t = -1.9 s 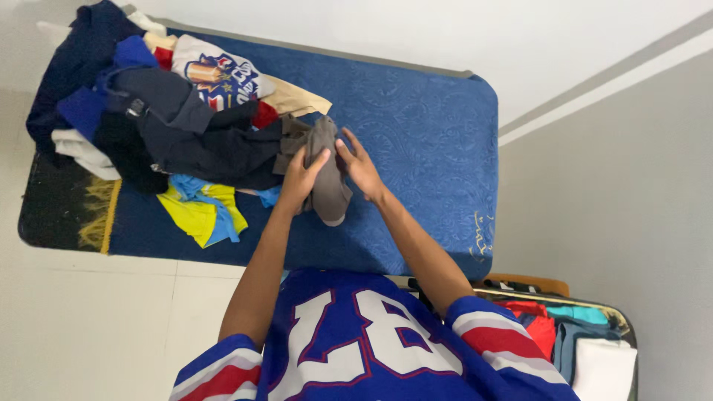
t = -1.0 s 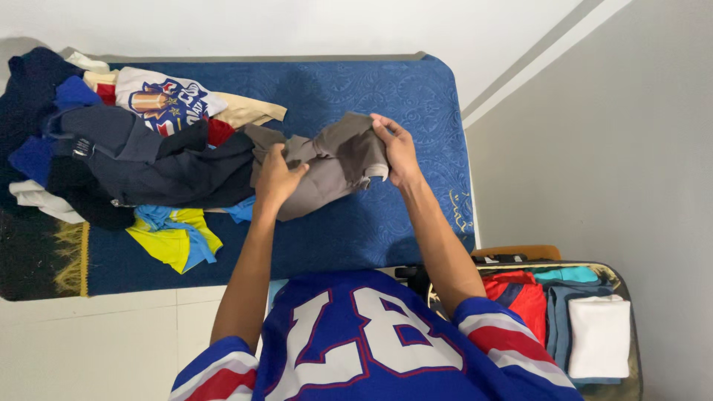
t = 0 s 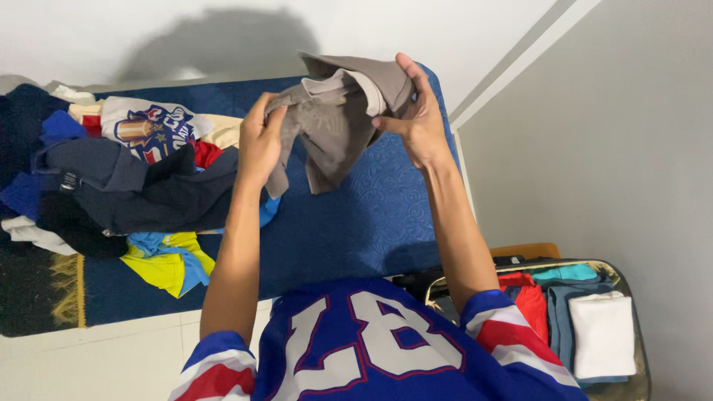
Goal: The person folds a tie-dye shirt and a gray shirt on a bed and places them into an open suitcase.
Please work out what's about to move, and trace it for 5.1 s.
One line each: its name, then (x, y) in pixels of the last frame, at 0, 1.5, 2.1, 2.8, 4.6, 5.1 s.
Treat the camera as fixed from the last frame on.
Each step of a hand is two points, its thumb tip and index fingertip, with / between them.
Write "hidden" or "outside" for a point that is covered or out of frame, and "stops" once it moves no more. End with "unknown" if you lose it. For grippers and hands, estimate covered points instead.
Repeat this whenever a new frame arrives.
gray T-shirt: (336, 120) (304, 145) (323, 126) (330, 10) outside (316, 136)
left hand: (283, 105)/(287, 103) (246, 92)/(240, 117) (247, 67)/(236, 80) outside outside (248, 198)/(241, 189)
right hand: (374, 128)/(397, 58) (367, 176)/(351, 140) (395, 85)/(397, 83) outside outside (419, 172)/(414, 162)

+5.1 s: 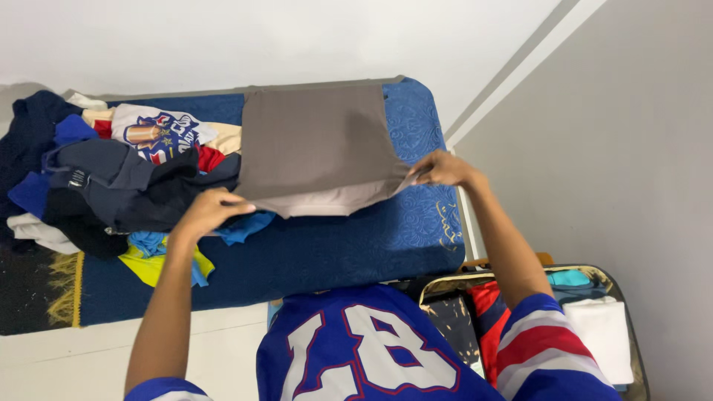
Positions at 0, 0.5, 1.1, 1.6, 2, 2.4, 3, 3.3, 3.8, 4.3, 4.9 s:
gray T-shirt: (317, 150) (317, 166) (321, 163) (319, 167) (320, 170) (319, 176) (324, 180) (321, 183) (326, 184) (328, 181) (331, 174)
left hand: (250, 208)/(244, 200) (281, 244)/(272, 235) (295, 235)/(296, 230) (299, 249)/(297, 239) (299, 252)/(299, 241) (298, 269)/(299, 253) (293, 272)/(292, 267) (285, 237)/(276, 226) (262, 232)/(249, 224) (398, 218)/(396, 207) (428, 218)/(446, 206)
right hand: (417, 184)/(412, 176) (410, 214)/(408, 207) (371, 229)/(364, 217) (366, 233)/(363, 223) (374, 237)/(372, 235) (376, 254)/(371, 245) (379, 260)/(376, 256) (394, 223)/(400, 217) (420, 218)/(431, 209) (437, 218)/(437, 210) (440, 234)/(445, 208)

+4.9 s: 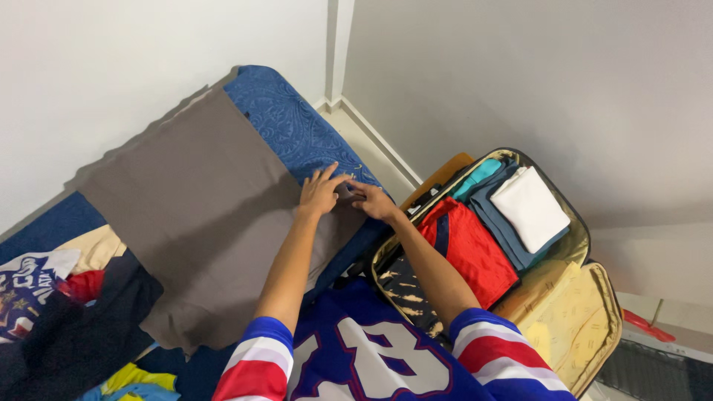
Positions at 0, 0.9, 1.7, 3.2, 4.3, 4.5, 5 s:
gray T-shirt: (206, 217) (202, 213) (197, 219) (168, 242) (137, 245) (130, 249) (162, 236)
left hand: (336, 196)/(345, 174) (342, 181)/(336, 180) (334, 173)/(331, 160) (131, 348)/(99, 356) (65, 389)/(65, 387) (79, 394)/(78, 394) (86, 301)/(81, 307)
right hand: (355, 206)/(346, 177) (361, 194)/(352, 172) (362, 198)/(360, 187) (189, 310)/(164, 286) (88, 343)/(88, 339) (80, 351)/(79, 348) (124, 257)/(119, 244)

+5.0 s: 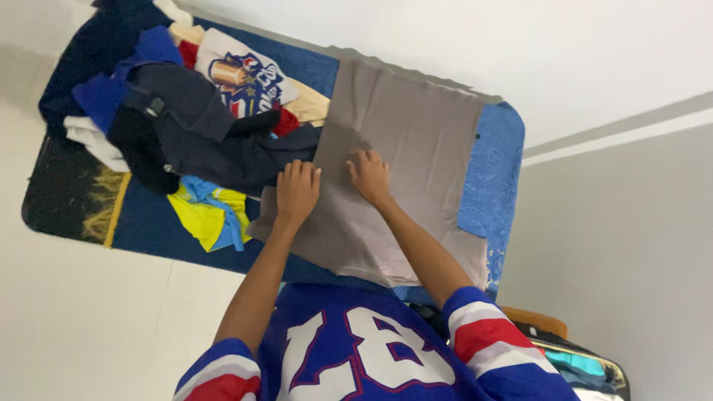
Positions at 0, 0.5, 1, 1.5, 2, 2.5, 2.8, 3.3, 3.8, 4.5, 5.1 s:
gray T-shirt: (390, 176) (390, 176) (390, 176) (386, 167) (380, 177) (376, 182) (373, 181) stops
left hand: (317, 172)/(310, 171) (337, 155)/(332, 137) (346, 123)/(333, 109) (341, 83)/(326, 79) (332, 75)/(324, 79) (331, 71)/(323, 71) (330, 67)/(322, 64) (382, 153)/(376, 130) (351, 210)/(346, 186) (339, 254)/(332, 229) (407, 228)/(411, 204)
right hand: (349, 165)/(354, 154) (423, 188)/(436, 166) (434, 157)/(453, 141) (451, 125)/(472, 114) (465, 106)/(472, 109) (468, 96)/(472, 99) (470, 99)/(476, 99) (411, 154)/(427, 134) (418, 219)/(434, 200) (434, 257)/(458, 244) (463, 280)/(496, 273)

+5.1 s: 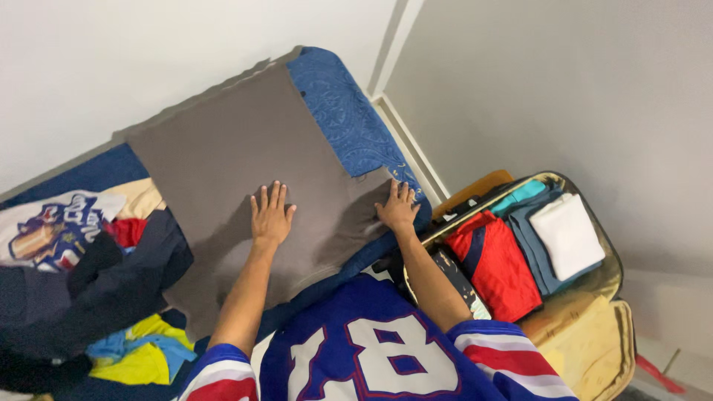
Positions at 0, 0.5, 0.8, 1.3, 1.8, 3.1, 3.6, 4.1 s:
gray T-shirt: (254, 195) (254, 195) (251, 181) (248, 187) (254, 182) (235, 187) (233, 209) (215, 214)
left hand: (294, 207)/(281, 185) (299, 144)/(296, 122) (298, 119)/(304, 100) (291, 102)/(298, 93) (281, 97)/(287, 90) (226, 104)/(220, 96) (206, 163)/(188, 153) (250, 267)/(225, 251)
right hand: (376, 206)/(396, 179) (386, 194)/(408, 174) (389, 189)/(405, 175) (386, 182)/(394, 178) (377, 183)/(382, 176) (278, 257)/(267, 238) (250, 294)/(243, 276) (248, 248)/(231, 223)

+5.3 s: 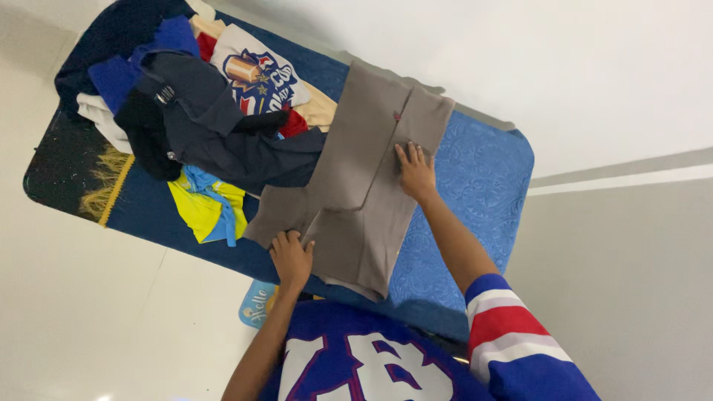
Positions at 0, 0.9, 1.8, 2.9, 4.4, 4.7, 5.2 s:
gray T-shirt: (362, 180) (365, 178) (367, 179) (350, 173) (350, 171) (350, 176) (347, 183)
left hand: (313, 243)/(297, 234) (318, 240)/(309, 238) (315, 246)/(311, 247) (274, 230)/(262, 225) (269, 213)/(259, 207) (279, 220)/(258, 210) (263, 227)/(250, 227)
right hand: (402, 172)/(397, 145) (415, 117)/(413, 115) (441, 105)/(440, 105) (356, 99)/(357, 76) (287, 186)/(288, 181) (319, 187)/(332, 171) (357, 241)/(376, 231)

